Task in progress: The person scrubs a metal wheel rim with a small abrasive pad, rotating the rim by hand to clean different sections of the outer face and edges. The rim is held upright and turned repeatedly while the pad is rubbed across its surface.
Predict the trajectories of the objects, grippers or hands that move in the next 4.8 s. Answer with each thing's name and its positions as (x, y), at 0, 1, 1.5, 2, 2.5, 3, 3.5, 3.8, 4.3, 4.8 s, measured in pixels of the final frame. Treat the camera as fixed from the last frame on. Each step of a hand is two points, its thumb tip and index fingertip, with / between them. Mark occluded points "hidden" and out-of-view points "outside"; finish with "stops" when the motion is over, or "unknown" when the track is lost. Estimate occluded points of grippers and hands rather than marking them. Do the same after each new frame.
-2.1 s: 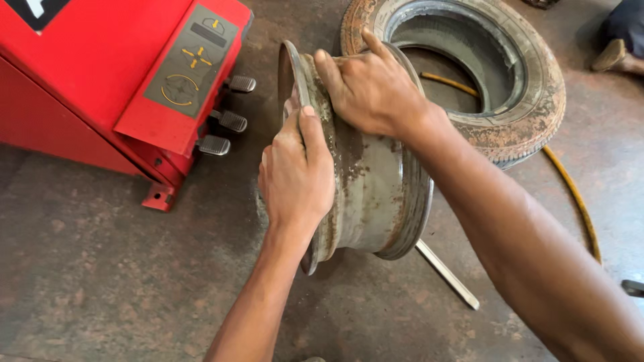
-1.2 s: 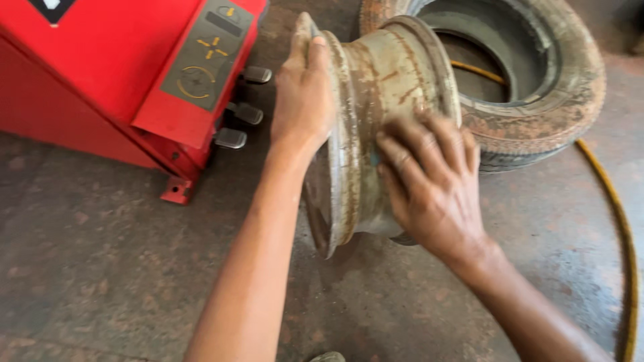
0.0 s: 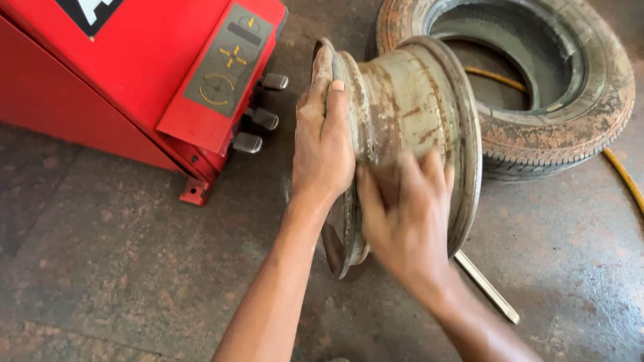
rusty metal wheel rim: (394, 149) (394, 159) (392, 156) (397, 171) (393, 220) (351, 201) (360, 195) (376, 195) (382, 195) (379, 200)
brown abrasive pad: (385, 183) (389, 95) (395, 164) (370, 71) (425, 116) (435, 152) (434, 143) (395, 141) (463, 141) (482, 143)
left hand: (334, 85)/(326, 51) (344, 101)/(331, 62) (347, 107)/(336, 67) (354, 131)/(337, 87) (342, 189)/(325, 151) (322, 144)/(298, 119) (376, 174)/(323, 119) (400, 167)/(358, 112) (414, 165)/(375, 118) (399, 169)/(356, 127)
right hand: (366, 175)/(376, 178) (370, 102)/(386, 106) (375, 155)/(383, 151) (356, 79)/(371, 77) (433, 117)/(425, 108) (434, 159)/(433, 152) (430, 151)/(437, 138) (413, 152)/(416, 134) (436, 138)/(453, 131) (456, 155)/(455, 150)

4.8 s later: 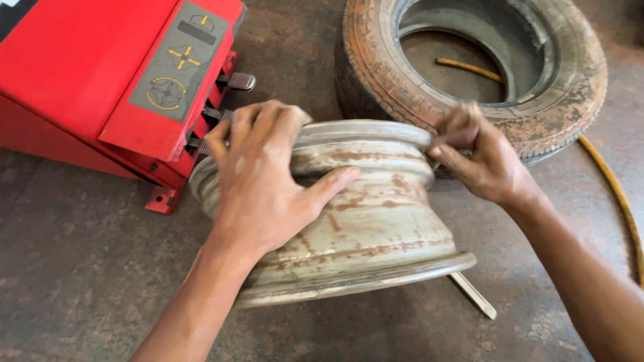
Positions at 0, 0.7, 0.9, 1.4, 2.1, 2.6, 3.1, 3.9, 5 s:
rusty metal wheel rim: (332, 209) (345, 248) (339, 242) (334, 187) (347, 178) (347, 196) (343, 201) (343, 157) (340, 158)
brown abrasive pad: (453, 139) (380, 81) (334, 93) (286, 158) (275, 110) (268, 81) (257, 81) hidden hidden
left hand: (354, 174)/(305, 130) (278, 283)/(258, 261) (298, 228)/(260, 196) (317, 231)/(294, 205) (321, 231)/(298, 199) (316, 240)/(294, 207) (315, 225)/(293, 194) (309, 211)/(294, 205) (289, 192)/(282, 179)
right hand: (426, 153)/(425, 147) (376, 89)/(367, 62) (330, 106)/(307, 76) (352, 196)/(270, 161) (338, 203)/(259, 165) (302, 114)/(259, 72) (311, 121)/(250, 73) (288, 185)/(267, 137) (265, 134)/(248, 91)

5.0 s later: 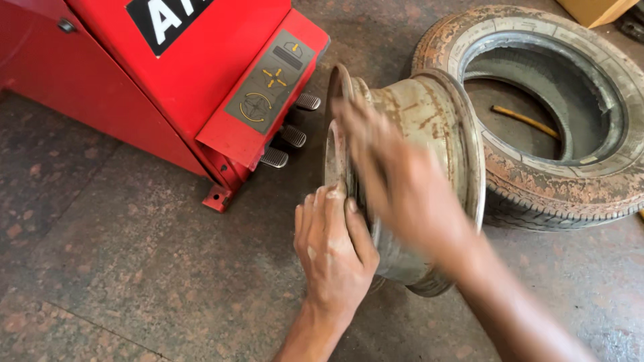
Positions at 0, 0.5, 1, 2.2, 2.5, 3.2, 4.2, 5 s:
rusty metal wheel rim: (404, 179) (399, 174) (400, 185) (403, 194) (405, 177) (400, 162) (409, 180) (401, 199)
brown abrasive pad: hidden hidden (354, 64) (344, 92) hidden hidden (330, 68) hidden
left hand: (352, 201)/(346, 189) (352, 200)/(344, 182) (359, 224)/(347, 205) (367, 207)/(341, 176) (367, 192)/(350, 183) (366, 202)/(341, 164) (374, 243)/(343, 204) (354, 195)/(337, 149)
right hand: (349, 147)/(339, 108) (347, 145)/(332, 119) (340, 61)/(354, 79) (343, 103)/(336, 85) (368, 158)/(352, 123) (357, 198)/(348, 155) (330, 55)/(333, 60) (342, 141)/(338, 104)

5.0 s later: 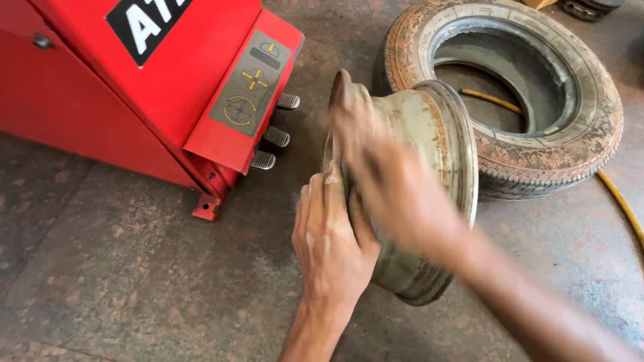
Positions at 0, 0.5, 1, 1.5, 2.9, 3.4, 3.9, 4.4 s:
rusty metal wheel rim: (401, 189) (401, 185) (397, 182) (396, 169) (391, 177) (394, 176) (398, 167) (393, 152)
brown abrasive pad: hidden hidden (347, 75) hidden (342, 69) (343, 62) (345, 55) (346, 49)
left hand: (356, 192)/(335, 151) (353, 196)/(341, 165) (357, 188)/(340, 153) (360, 181)/(343, 140) (356, 201)/(332, 171) (360, 182)/(331, 153) (364, 167)/(340, 142) (361, 129)/(342, 104)
right hand: (341, 143)/(331, 109) (350, 105)/(340, 82) (353, 89)/(359, 108) (363, 165)/(350, 127) (347, 90)/(342, 76) (342, 117)/(332, 100) (354, 135)/(337, 103) (350, 54)/(347, 49)

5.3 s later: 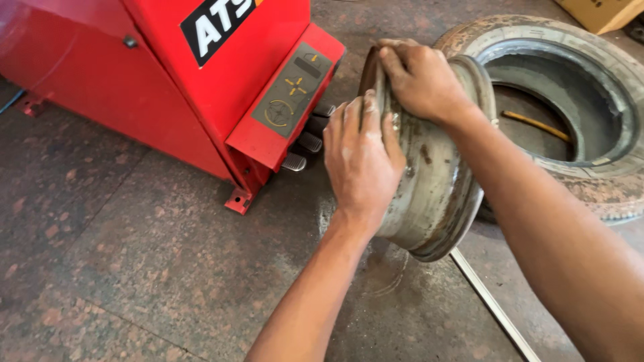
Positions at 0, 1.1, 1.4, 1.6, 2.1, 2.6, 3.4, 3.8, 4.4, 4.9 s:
rusty metal wheel rim: (423, 153) (420, 165) (429, 170) (442, 163) (436, 173) (434, 158) (414, 165) (417, 181) (425, 191) (426, 183)
brown abrasive pad: (387, 45) hidden hidden hidden hidden hidden (373, 49) hidden hidden hidden
left hand: (389, 115)/(372, 91) (381, 120)/(364, 86) (383, 135)/(365, 116) (388, 159)/(371, 147) (383, 167)/(371, 170) (388, 162)/(375, 164) (371, 224)/(353, 216) (389, 195)/(361, 169) (376, 187)/(357, 166) (372, 176)/(355, 166)
right hand: (384, 49)/(383, 41) (413, 105)/(400, 78) (413, 110)/(399, 81) (419, 161)/(384, 127) (406, 98)/(369, 60) (390, 115)/(379, 79) (375, 57)/(369, 51) (389, 200)/(368, 156) (378, 145)/(358, 116) (365, 142)/(346, 118)

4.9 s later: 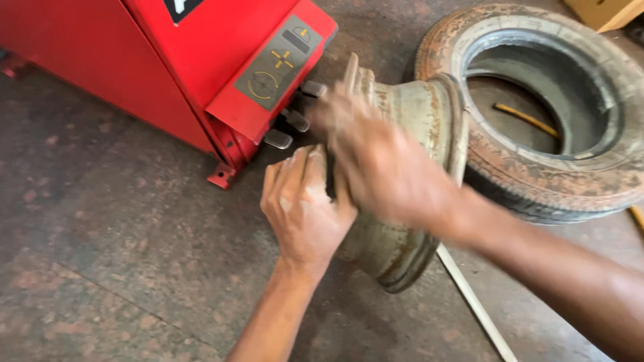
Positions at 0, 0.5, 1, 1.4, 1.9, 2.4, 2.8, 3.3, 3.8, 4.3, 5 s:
rusty metal wheel rim: (397, 173) (394, 166) (396, 146) (400, 145) (396, 157) (396, 144) (392, 148) (395, 156) (390, 169) (394, 160) (395, 154)
brown abrasive pad: hidden (347, 41) (327, 114) (346, 77) (363, 46) (369, 36) (374, 28) (380, 17) (354, 94) (350, 98) (344, 104)
left hand: (343, 164)/(327, 153) (343, 156)/(329, 149) (352, 156)/(332, 136) (350, 143)/(340, 123) (350, 149)/(340, 131) (348, 144)/(341, 133) (345, 146)/(334, 130) (347, 181)/(332, 167) (340, 142)/(339, 148) (348, 153)/(341, 156) (347, 148)/(343, 157)
right hand: (325, 125)/(309, 100) (338, 46)/(339, 51) (346, 122)/(328, 86) (366, 88)/(365, 64) (366, 51)/(367, 52) (351, 115)/(337, 81) (343, 106)/(337, 86) (395, 8)/outside (359, 129)/(351, 101) (345, 130)/(327, 114) (363, 134)/(350, 97)

